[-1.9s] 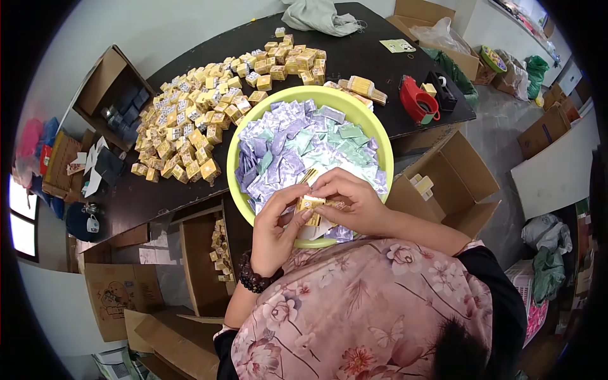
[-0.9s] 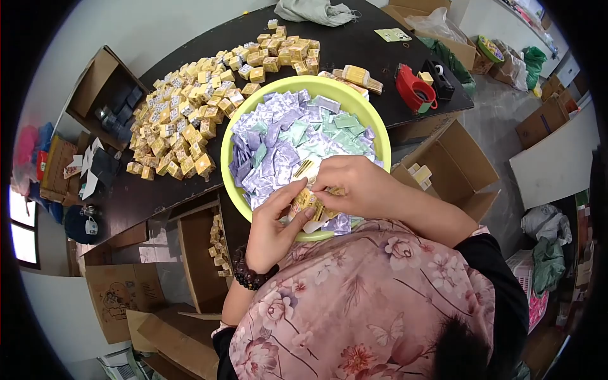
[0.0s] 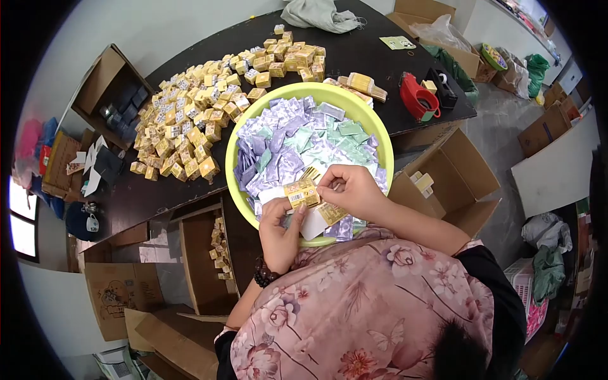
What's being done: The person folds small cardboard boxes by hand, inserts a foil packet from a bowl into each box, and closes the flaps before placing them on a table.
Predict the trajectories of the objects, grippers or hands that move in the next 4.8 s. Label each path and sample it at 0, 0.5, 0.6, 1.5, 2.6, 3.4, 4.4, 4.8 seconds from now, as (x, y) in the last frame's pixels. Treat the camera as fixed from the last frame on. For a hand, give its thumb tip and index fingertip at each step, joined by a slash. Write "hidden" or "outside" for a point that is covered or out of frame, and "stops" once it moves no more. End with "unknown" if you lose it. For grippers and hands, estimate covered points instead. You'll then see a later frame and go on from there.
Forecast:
small yellow cardboard box: (301, 194) (298, 187) (298, 186) (298, 197) (287, 190) (298, 195) (303, 208) (305, 210)
left hand: (303, 209)/(298, 205) (305, 205)/(302, 202) (306, 205)/(304, 200) (299, 210)/(300, 190) (307, 194)/(294, 178) (301, 198)/(290, 170) (300, 210)/(311, 185) (301, 216)/(308, 183)
right hand: (319, 193)/(322, 191) (322, 194)/(321, 189) (322, 191)/(319, 187) (314, 204)/(306, 182) (313, 185)/(313, 173) (317, 194)/(304, 184) (312, 222)/(312, 208) (313, 215)/(311, 204)

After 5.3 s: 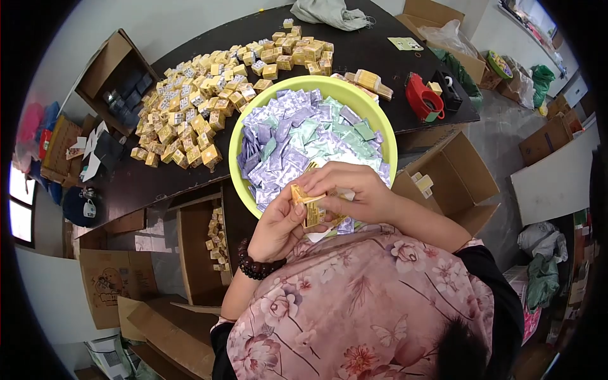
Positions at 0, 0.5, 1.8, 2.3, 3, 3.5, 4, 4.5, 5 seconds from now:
small yellow cardboard box: (308, 201) (196, 222) hidden hidden hidden hidden hidden hidden hidden
small yellow cardboard box: hidden (329, 203) (314, 195) (318, 184) (316, 199) (317, 197) (311, 192) (291, 177) (289, 186)
green foil packet: hidden hidden hidden hidden hidden hidden hidden (324, 147) (299, 179)
left hand: (301, 203)/(313, 176) (202, 222)/(186, 211) (313, 206)/(307, 180) (316, 198)/(304, 173) (312, 197)/(307, 177) (309, 195)/(307, 184) (292, 189)/(291, 173) (284, 186)/(285, 170) (279, 186)/(280, 174)
right hand: (321, 202)/(313, 196) (340, 211)/(322, 186) (323, 201)/(315, 188) (318, 186)/(315, 173) (323, 201)/(310, 185) (323, 195)/(315, 184) (360, 132)/(356, 126) (342, 151)/(340, 140) (327, 182)/(312, 177)

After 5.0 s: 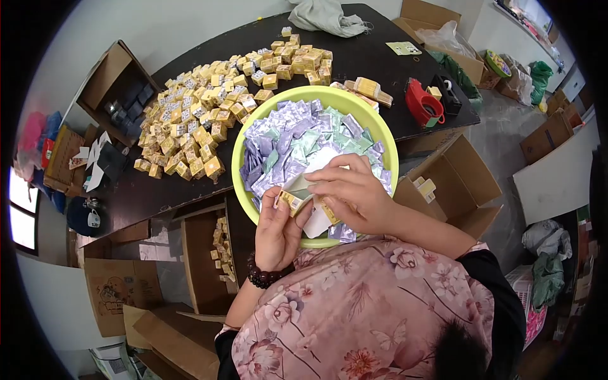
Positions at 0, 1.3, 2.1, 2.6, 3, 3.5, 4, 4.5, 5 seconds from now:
small yellow cardboard box: (291, 201) (310, 212) (194, 231) hidden hidden hidden hidden hidden hidden
small yellow cardboard box: (327, 213) hidden (334, 200) (304, 181) (312, 194) (312, 207) (315, 202) (313, 209) (318, 224)
left hand: (281, 200)/(283, 187) (306, 213)/(307, 182) (196, 236)/(178, 230) (296, 188)/(290, 167) (318, 204)/(304, 171) (314, 219)/(307, 193) (319, 213)/(300, 188) (312, 212)/(306, 190) (310, 218)/(308, 211)
right hand: (329, 195)/(314, 191) (319, 207)/(313, 197) (337, 213)/(328, 185) (328, 182)/(324, 178) (325, 199)/(321, 169) (326, 214)/(317, 201) (320, 203)/(319, 193) (323, 210)/(315, 198) (324, 213)/(317, 208)

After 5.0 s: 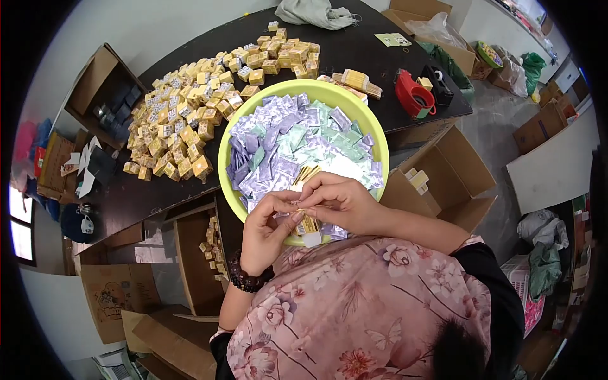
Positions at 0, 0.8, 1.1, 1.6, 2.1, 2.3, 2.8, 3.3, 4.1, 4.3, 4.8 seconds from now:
small yellow cardboard box: (306, 222) (275, 191) (273, 196) (293, 205) (295, 203) (296, 205) (280, 213) hidden hidden hidden hidden
small yellow cardboard box: (317, 205) (317, 205) hidden hidden hidden hidden hidden (314, 183) (293, 192) (294, 203) (296, 205)
left hand: (298, 217)/(295, 209) (276, 196)/(271, 178) (268, 199)/(271, 184) (285, 211)/(293, 187) (283, 206)/(292, 181) (285, 207)/(290, 178) (267, 213)/(275, 192) (221, 236)/(213, 216) (299, 199)/(283, 170) (303, 216)/(289, 183) (299, 206)/(281, 186)
right hand: (312, 211)/(304, 206) (317, 181)/(307, 175) (312, 190)/(299, 183) (304, 227)/(300, 217) (304, 210)/(300, 197) (301, 203)/(294, 193) (308, 215)/(291, 196) (326, 166)/(324, 154) (311, 195)/(303, 165) (317, 205)/(302, 187) (308, 198)/(307, 188)

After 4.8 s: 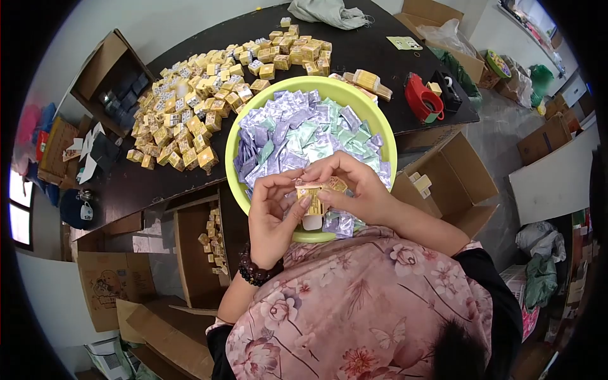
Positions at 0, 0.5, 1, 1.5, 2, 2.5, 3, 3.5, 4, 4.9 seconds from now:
small yellow cardboard box: (310, 199) (313, 198) (314, 203) (314, 207) (310, 208) (281, 185) (281, 186) (304, 200) stops
purple foil packet: (350, 118) (350, 118) (350, 118) (350, 118) (350, 118) (334, 123) (296, 174) hidden hidden hidden
left hand: (308, 202)/(292, 180) (312, 205)/(294, 180) (310, 206)/(304, 178) (308, 204)/(301, 188) (302, 205)/(297, 199) (282, 192)/(285, 172) (283, 193)/(280, 175) (296, 204)/(306, 187) (297, 202)/(304, 178) (296, 205)/(298, 177)
right hand: (320, 194)/(319, 183) (320, 183)/(318, 182) (320, 198)/(312, 188) (321, 199)/(313, 192) (337, 140)/(337, 136) (342, 125)/(338, 115) (324, 190)/(312, 183) (314, 226)/(310, 215) (316, 210)/(311, 191) (318, 206)/(311, 196)

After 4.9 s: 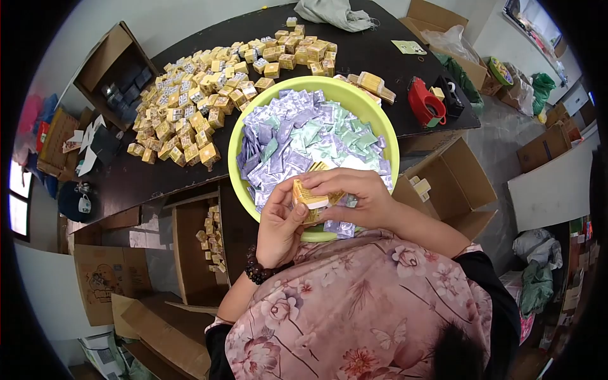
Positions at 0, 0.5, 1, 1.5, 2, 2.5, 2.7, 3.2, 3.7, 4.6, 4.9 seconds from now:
small yellow cardboard box: (312, 198) (308, 199) (238, 190) hidden hidden hidden hidden hidden hidden hidden hidden
small yellow cardboard box: (334, 185) (334, 185) (334, 185) (341, 177) (312, 166) (317, 185) (317, 186) (318, 198) (324, 191) (322, 199) (322, 206)
left hand: (300, 203)/(302, 175) (303, 202)/(302, 176) (232, 192)/(225, 174) (240, 199)/(234, 190) (302, 185)/(284, 157) (314, 200)/(297, 167) (315, 203)/(297, 163) (313, 211)/(308, 183) (318, 204)/(303, 176) (313, 204)/(307, 187) (315, 205)/(310, 187)
right hand: (322, 204)/(316, 195) (325, 201)/(317, 192) (330, 192)/(317, 167) (340, 183)/(330, 157) (333, 181)/(333, 179) (322, 202)/(316, 163) (323, 200)/(319, 157) (325, 204)/(320, 188) (323, 192)/(324, 180) (331, 193)/(324, 188) (326, 204)/(319, 194)

